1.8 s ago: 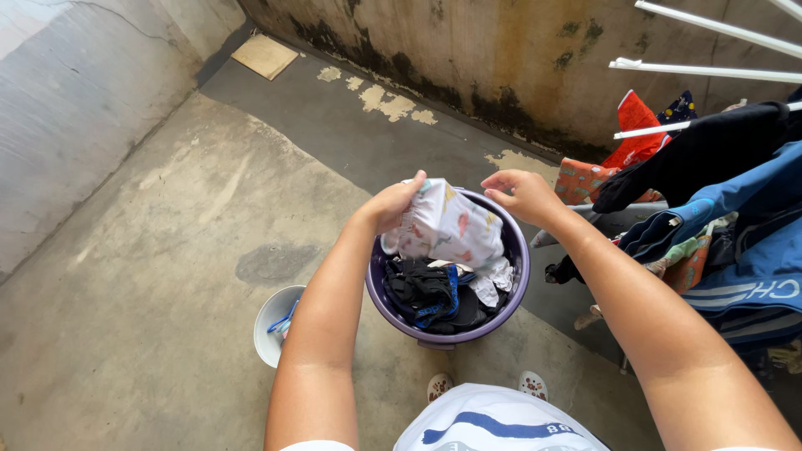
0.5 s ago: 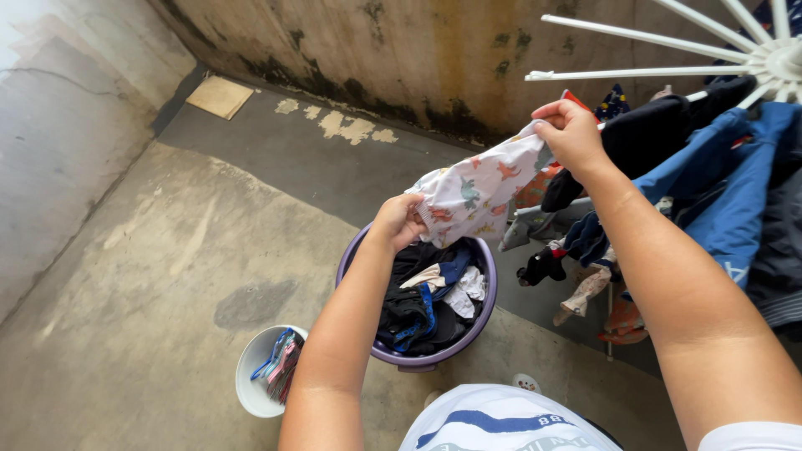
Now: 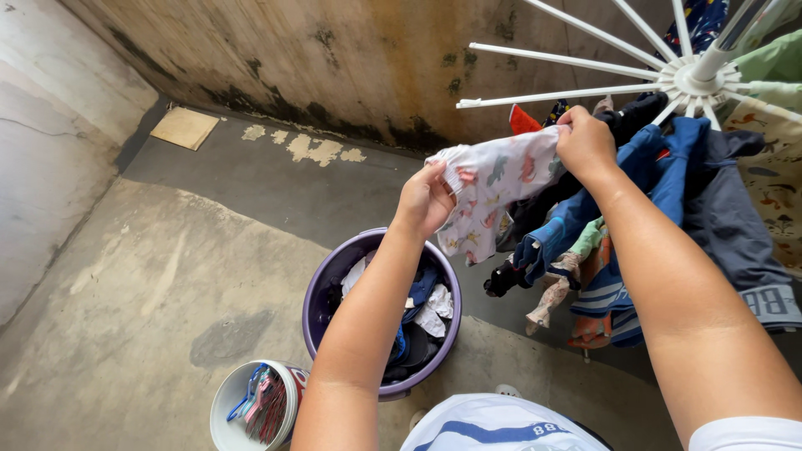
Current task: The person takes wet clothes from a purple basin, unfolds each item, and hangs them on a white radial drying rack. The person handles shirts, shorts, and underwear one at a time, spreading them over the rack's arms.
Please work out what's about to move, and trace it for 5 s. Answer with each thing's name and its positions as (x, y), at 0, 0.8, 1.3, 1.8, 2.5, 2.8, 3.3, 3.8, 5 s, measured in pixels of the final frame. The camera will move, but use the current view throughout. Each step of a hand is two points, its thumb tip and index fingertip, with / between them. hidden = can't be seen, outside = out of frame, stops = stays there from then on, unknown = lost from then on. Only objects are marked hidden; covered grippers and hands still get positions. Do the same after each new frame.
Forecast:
white animal-print underwear: (495, 185) (509, 185) (510, 215) (550, 265) stops
black underwear with blue Adidas waistband: (401, 345) (401, 345) (401, 345) (401, 345) (401, 345) (401, 345) (387, 348) (361, 322) (337, 312)
white radial drying rack: (695, 81) (695, 81) (687, 73) (680, 78) (452, 182) stops
left hand: (440, 168)/(451, 163) (494, 167)/(485, 169) (506, 165)/(478, 175) (497, 185)/(485, 195) (331, 284)/(338, 287) (326, 312)/(335, 314) (328, 333)/(333, 332) (334, 315)/(333, 312) (205, 298)/(197, 288)
right hand: (562, 126)/(563, 123) (560, 127)/(557, 126) (551, 153)/(547, 157) (568, 165)/(570, 160) (375, 272)/(376, 270) (384, 304)/(387, 300) (381, 316)/(386, 312) (344, 311)/(342, 311) (309, 294)/(306, 291)

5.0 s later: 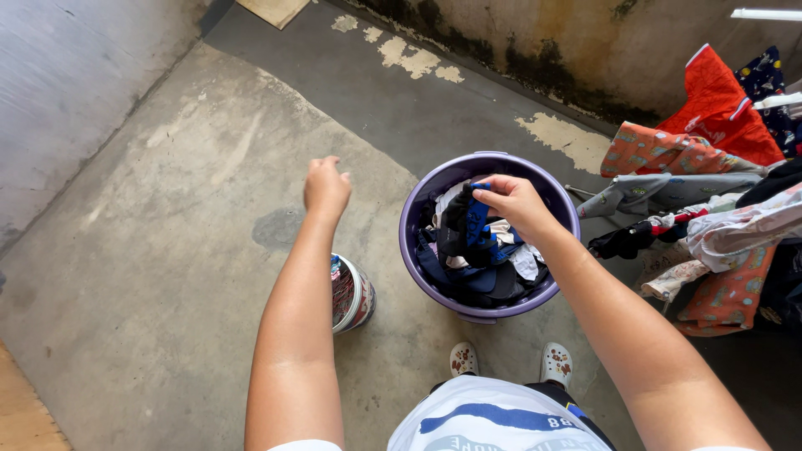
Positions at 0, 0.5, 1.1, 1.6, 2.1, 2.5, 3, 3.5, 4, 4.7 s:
black underwear with blue Adidas waistband: (467, 225) (477, 203) (515, 188) (522, 206) (516, 172) (521, 185) (516, 200) (456, 199) (465, 211) (467, 212)
left hand: (344, 175)/(337, 163) (476, 205)/(467, 186) (519, 128)/(538, 130) (467, 145)/(488, 152) (508, 215)/(497, 204) (441, 199)/(470, 187) (437, 273)/(430, 266) (396, 238)/(376, 227) (391, 215)/(389, 192) (353, 160)/(351, 160)
right hand: (478, 192)/(472, 190) (484, 151)/(488, 150) (536, 199)/(558, 170) (568, 174)/(552, 154) (592, 120)/(561, 126) (633, 131)/(611, 128) (611, 147)/(596, 146) (593, 202)/(576, 198) (604, 191)/(589, 188) (618, 229)/(598, 219)

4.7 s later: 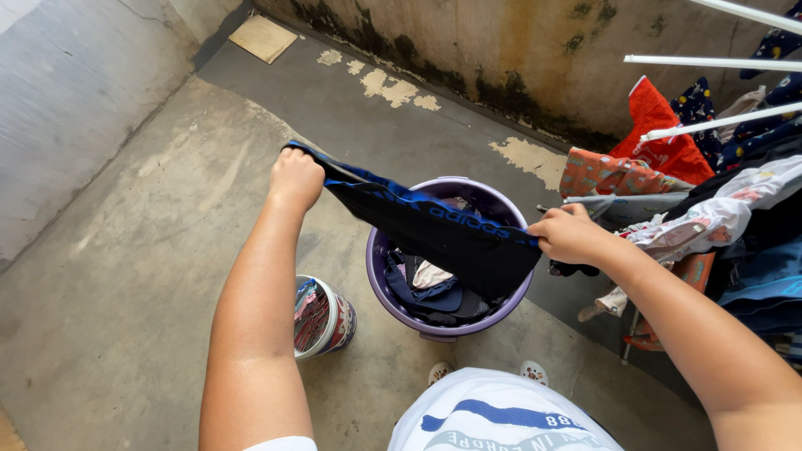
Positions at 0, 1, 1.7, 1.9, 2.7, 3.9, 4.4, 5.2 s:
black underwear with blue Adidas waistband: (426, 228) (460, 174) (512, 186) (514, 184) (529, 132) (627, 129) (676, 132) (675, 149)
left hand: (311, 178)/(310, 179) (367, 246)/(358, 243) (479, 219)/(480, 207) (481, 205)/(495, 202) (508, 102)/(524, 88) (555, 104)/(564, 106) (637, 86)/(624, 105) (617, 109)/(604, 95)
right hand: (544, 241)/(529, 233) (511, 102)/(515, 95) (524, 77)/(511, 73) (548, 69)/(535, 60) (605, 173)/(523, 171) (741, 63)/(740, 70) outside (784, 64)/(788, 63)

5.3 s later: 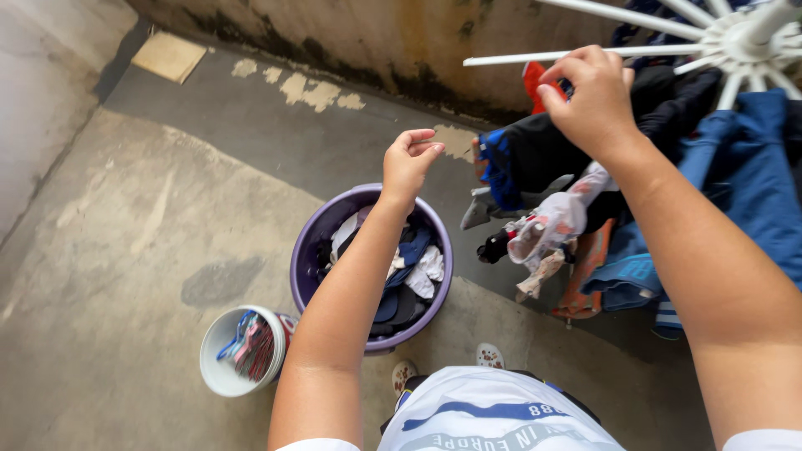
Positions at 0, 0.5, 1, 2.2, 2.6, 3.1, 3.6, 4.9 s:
black underwear with gray striped waistband: (362, 247) (362, 247) (362, 247) (342, 258) (347, 274) (386, 271) (404, 272) (365, 259)
left hand: (439, 147)/(432, 134) (313, 250)/(314, 247) (301, 289)/(307, 287) (322, 272)/(324, 275) (344, 260)/(351, 255) (359, 246)/(363, 250) (322, 249)/(336, 247) (349, 268)/(365, 259)
right hand: (546, 92)/(549, 91) (356, 222)/(357, 217) (369, 264)/(364, 254) (361, 255)/(358, 246) (338, 267)/(343, 262) (382, 240)/(386, 243) (479, 220)/(480, 226) (350, 238)/(331, 248)

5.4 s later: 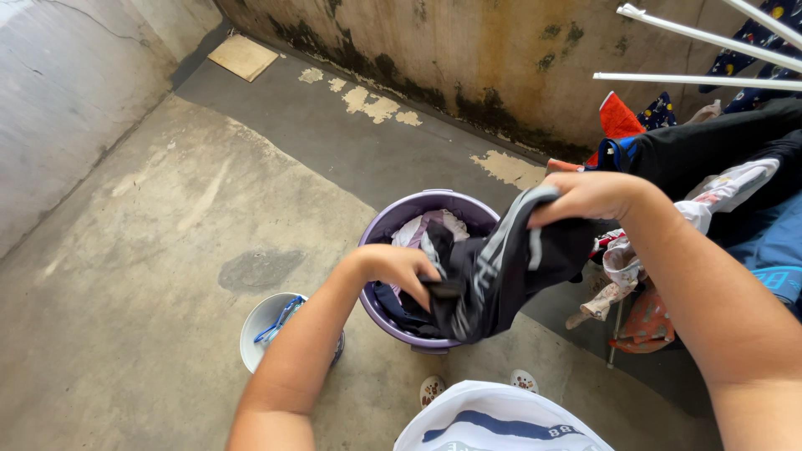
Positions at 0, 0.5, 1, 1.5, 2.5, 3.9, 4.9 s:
black underwear with gray striped waistband: (501, 269) (432, 213) (427, 234) (428, 231) (452, 250) (443, 238) (349, 187)
left hand: (428, 305)/(436, 295) (359, 236)/(351, 232) (388, 198)/(376, 188) (347, 233)/(347, 231) (382, 248)/(367, 219) (351, 233)/(347, 233) (289, 158)/(308, 155)
right hand: (528, 218)/(523, 217) (513, 235)/(501, 223) (476, 254)/(479, 235) (507, 254)/(512, 246) (526, 237)/(534, 234) (535, 203)/(534, 196) (367, 256)/(364, 241)

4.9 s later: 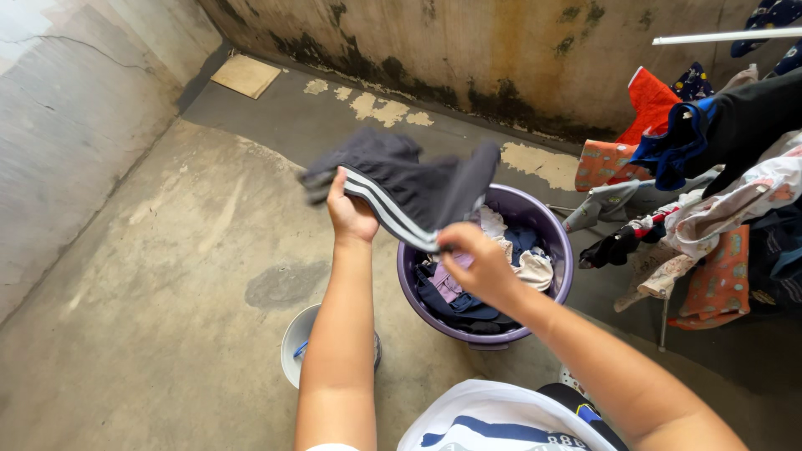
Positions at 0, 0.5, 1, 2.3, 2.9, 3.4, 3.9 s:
black underwear with gray striped waistband: (407, 185) (424, 177) (470, 194) (703, 46) (709, 56) (696, 57) (692, 99)
white radial drying rack: (746, 35) (746, 35) (746, 35) (746, 35) (746, 35) (746, 35) outside
left hand: (336, 165)/(355, 159) (393, 132)/(418, 142) (385, 138)/(415, 144) (632, 18)/(632, 16) (635, 31)/(612, 11) (629, 35)/(609, 14) (645, 86)/(643, 82)
right hand: (442, 255)/(438, 238) (490, 222)/(483, 220) (565, 137)/(508, 152) outside outside (767, 41)/(778, 17) (727, 54)/(737, 63)

